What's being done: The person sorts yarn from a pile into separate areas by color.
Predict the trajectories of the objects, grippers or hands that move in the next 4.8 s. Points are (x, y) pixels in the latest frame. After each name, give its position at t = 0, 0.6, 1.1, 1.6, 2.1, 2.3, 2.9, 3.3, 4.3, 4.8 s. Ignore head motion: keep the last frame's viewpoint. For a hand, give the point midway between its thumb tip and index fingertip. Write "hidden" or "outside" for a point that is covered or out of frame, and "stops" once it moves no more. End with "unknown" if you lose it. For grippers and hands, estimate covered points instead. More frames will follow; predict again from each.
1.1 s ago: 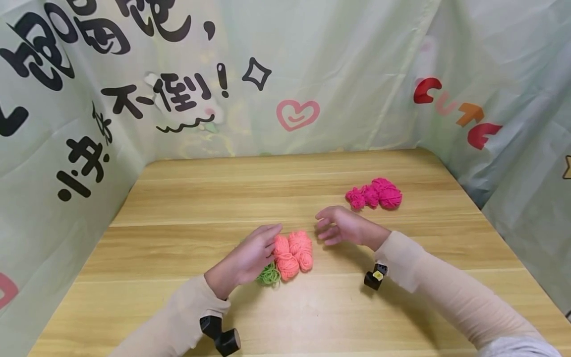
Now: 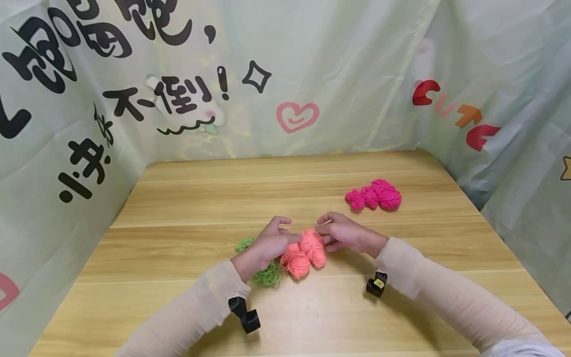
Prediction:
larger coral yarn bundle: (295, 261) (299, 261) (299, 260) (299, 260) (301, 260) (302, 260) (303, 261) (305, 261) (308, 250) (307, 242)
smaller coral yarn bundle: (313, 248) (314, 248) (315, 247) (316, 243) (316, 236) (316, 233) (314, 225) (314, 220) (313, 207) (313, 203)
left hand: (302, 230) (304, 237) (304, 241) (302, 243) (304, 247) (306, 250) (310, 249) (311, 247) (313, 239) (310, 232)
right hand: (321, 227) (318, 238) (316, 243) (319, 241) (320, 232) (319, 230) (318, 220) (318, 214) (317, 202) (317, 197)

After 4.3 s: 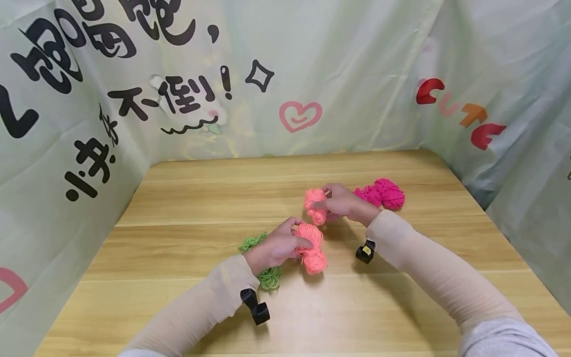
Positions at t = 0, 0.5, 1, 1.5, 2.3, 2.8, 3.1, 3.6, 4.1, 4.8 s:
larger coral yarn bundle: (310, 249) (310, 241) (305, 233) (301, 225) (298, 212) (296, 203) stops
left hand: (316, 238) (313, 231) (309, 221) (303, 212) (300, 201) (298, 194) stops

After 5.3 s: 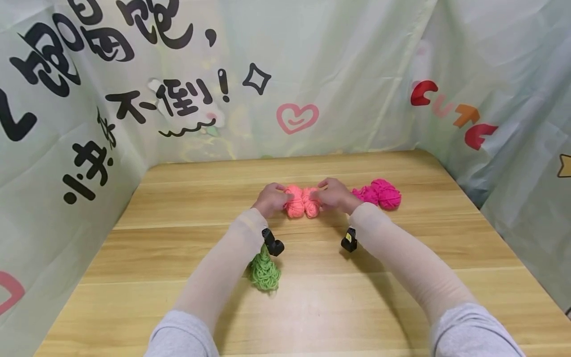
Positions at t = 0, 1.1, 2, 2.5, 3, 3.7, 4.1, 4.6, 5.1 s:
small wound green yarn ball: hidden (243, 260) (243, 260) (241, 262) (244, 257) (241, 253) (237, 247) (237, 236) (231, 228)
left hand: (294, 193) (270, 195) (250, 237) (250, 251) (251, 261) (243, 258) (239, 252) (236, 239) (230, 228)
right hand: (319, 192) (309, 195) (284, 240) (275, 258) (268, 265) (265, 271) (263, 275) (268, 282) (273, 277)

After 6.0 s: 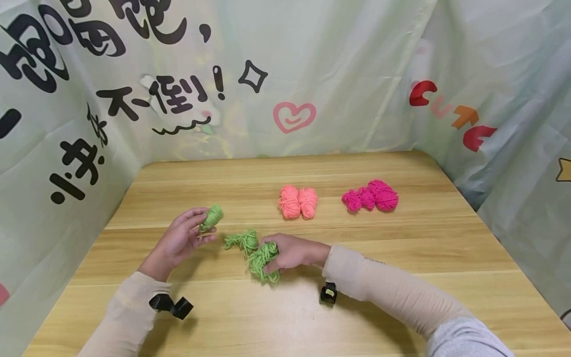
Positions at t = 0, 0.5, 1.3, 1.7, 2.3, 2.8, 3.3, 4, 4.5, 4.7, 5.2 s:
large loose green yarn bundle: (263, 262) (263, 253) (256, 236) (251, 226) (242, 216) (228, 209) (219, 209) (213, 210) (206, 214) stops
small wound green yarn ball: (212, 217) (207, 216) (204, 216) (203, 217) (200, 219) (197, 220) (189, 220) (186, 219) (183, 218) stops
left hand: (213, 214) (207, 214) (204, 214) (203, 215) (201, 216) (197, 217) (188, 217) (184, 215) (182, 213) stops
right hand: (265, 269) (264, 257) (256, 236) (251, 223) (241, 213) (229, 204) (219, 206) (214, 209) (208, 208) stops

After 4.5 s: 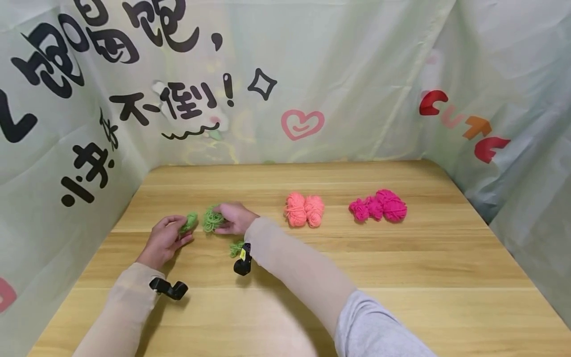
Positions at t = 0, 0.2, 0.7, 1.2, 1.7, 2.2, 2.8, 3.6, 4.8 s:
small frayed green yarn bundle: (236, 248) (236, 248) (236, 248) (236, 248) (236, 248) (236, 248) (236, 248) (236, 248) (250, 245)
left hand: (188, 218) (187, 218) (185, 219) (186, 219) (181, 214) (177, 211) (175, 204) (187, 196) (178, 198)
right hand: (215, 213) (214, 212) (214, 212) (216, 211) (211, 210) (216, 204) (225, 206) (237, 227) (251, 249)

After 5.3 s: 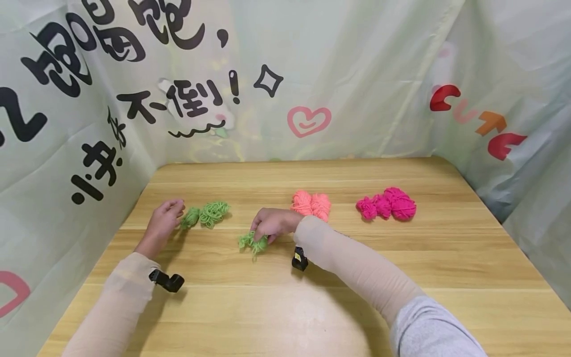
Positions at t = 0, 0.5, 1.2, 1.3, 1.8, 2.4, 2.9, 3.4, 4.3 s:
small frayed green yarn bundle: (254, 244) (255, 240) (250, 233) (247, 232) (239, 226) (233, 220) (231, 213) (229, 211) (223, 211)
right hand: (257, 242) (255, 237) (253, 228) (250, 227) (243, 223) (240, 215) (241, 207) (239, 205) (232, 209)

